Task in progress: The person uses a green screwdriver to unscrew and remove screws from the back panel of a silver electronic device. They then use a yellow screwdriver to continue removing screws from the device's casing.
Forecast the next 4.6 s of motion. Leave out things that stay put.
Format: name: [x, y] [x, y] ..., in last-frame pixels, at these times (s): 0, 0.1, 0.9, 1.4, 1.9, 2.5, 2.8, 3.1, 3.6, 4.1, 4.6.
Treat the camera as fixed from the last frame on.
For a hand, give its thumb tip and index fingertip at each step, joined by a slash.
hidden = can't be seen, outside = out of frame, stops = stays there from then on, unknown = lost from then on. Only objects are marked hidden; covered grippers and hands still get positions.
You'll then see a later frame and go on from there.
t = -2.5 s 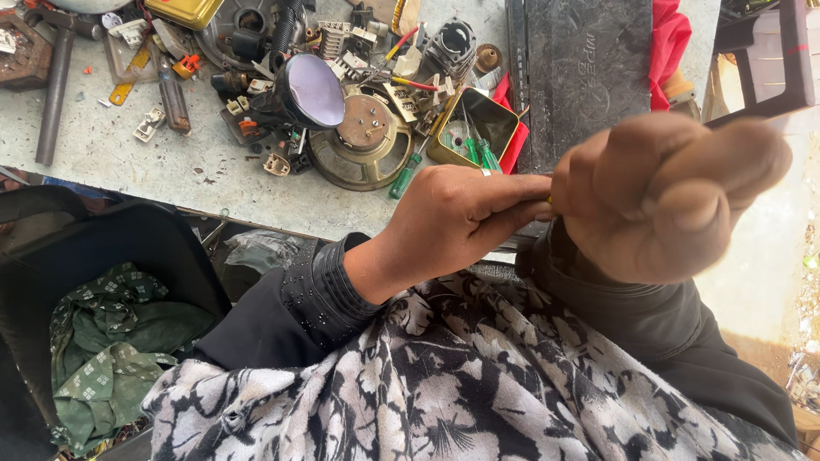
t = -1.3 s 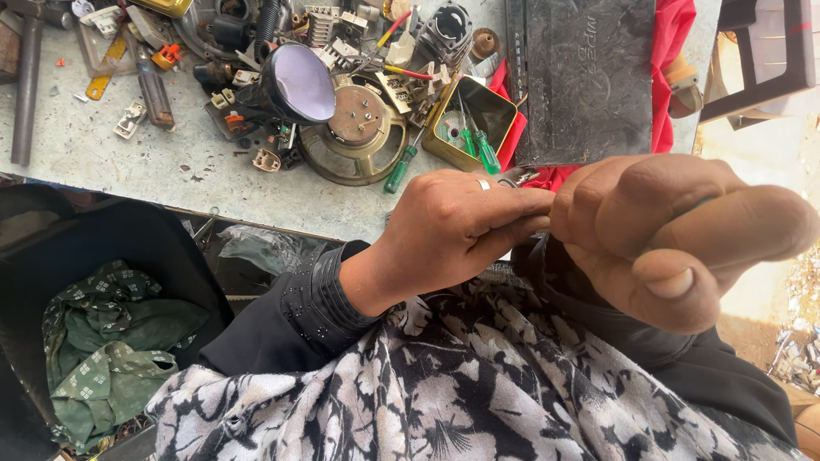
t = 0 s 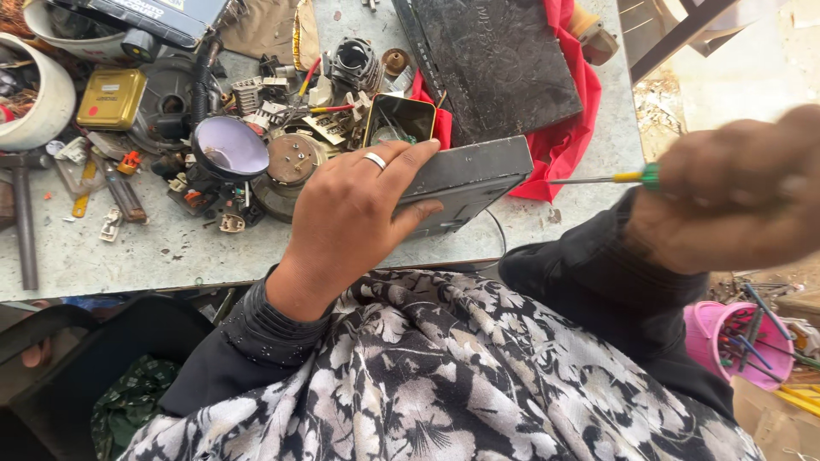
silver and black DVD player: [455, 186] [459, 191] [439, 216] [455, 209] [479, 227] [448, 238] [460, 242] [459, 237] [459, 236] [457, 240] [460, 222]
green screwdriver with yellow collar: [643, 177] [648, 179] [527, 219] [572, 214] [497, 226] [378, 245] [331, 257] [324, 256] [321, 253] [363, 233] [587, 262]
left hand: [440, 207]/[434, 136] [444, 218]/[428, 133] [386, 239]/[357, 191] [370, 234]/[333, 171] [395, 266]/[379, 214] [395, 272]/[373, 229] [396, 272]/[376, 231] [396, 270]/[375, 230] [394, 270]/[372, 230] [384, 276]/[368, 235] [473, 253]/[475, 185]
right hand: outside/[794, 181] [810, 162]/[775, 179] [505, 231]/[507, 189] [528, 225]/[545, 193] [443, 254]/[436, 213] [419, 206]/[421, 221] [358, 208]/[375, 237] [346, 212]/[368, 239] [337, 206]/[363, 235] [370, 225]/[355, 193] [615, 285]/[586, 251]

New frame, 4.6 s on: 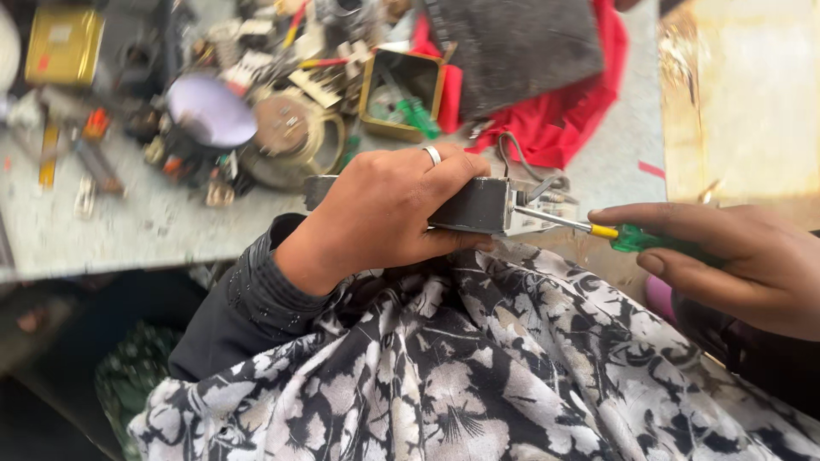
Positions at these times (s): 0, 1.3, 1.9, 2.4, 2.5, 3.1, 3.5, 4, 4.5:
silver and black DVD player: [468, 207] [676, 155] [681, 152] [678, 149] [677, 150] [660, 158] stops
green screwdriver with yellow collar: [618, 236] outside [809, 184] [789, 182] [796, 180] [781, 189] [754, 210] [744, 215] [712, 217]
left hand: [483, 242]/[486, 163] [693, 196]/[680, 141] [691, 188]/[686, 136] [690, 184]/[685, 133] [691, 187]/[685, 133] [690, 212]/[667, 158] [690, 223]/[670, 169] [698, 226]/[679, 172] [700, 226]/[677, 176]
right hand: [648, 263]/[617, 223] [724, 230]/[682, 209] [722, 221]/[674, 206] [708, 225]/[666, 209] [727, 215]/[678, 203] [700, 222]/[661, 229] [718, 246]/[673, 220] [730, 242]/[684, 216] [704, 265]/[652, 223]

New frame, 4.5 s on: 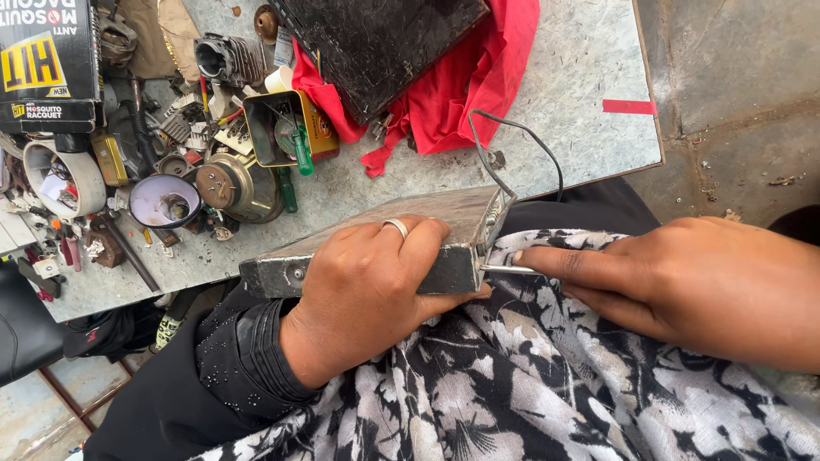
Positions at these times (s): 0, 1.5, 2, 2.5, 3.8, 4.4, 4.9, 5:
silver and black DVD player: [391, 239] [366, 241] [382, 241] [455, 157] [392, 189] [376, 209] [388, 217] [392, 223]
green screwdriver with yellow collar: [528, 270] [581, 86] [465, 130] stops
dark metal hammer: [126, 248] [126, 248] [126, 248] [126, 248] [195, 282] [389, 173] [426, 218] [425, 232]
left hand: [485, 297]/[437, 241] [467, 255]/[418, 192] [422, 253]/[371, 209] [171, 319]/[132, 317] [203, 314]/[206, 316] [336, 262]/[327, 243] [342, 266]/[292, 234] [341, 245]/[307, 204]
right hand: [583, 310]/[521, 251] [589, 116]/[588, 60] [530, 134]/[504, 101] [487, 179]/[484, 160] [399, 194]/[349, 151] [352, 250]/[353, 170] [361, 246]/[348, 215] [366, 259]/[349, 226]

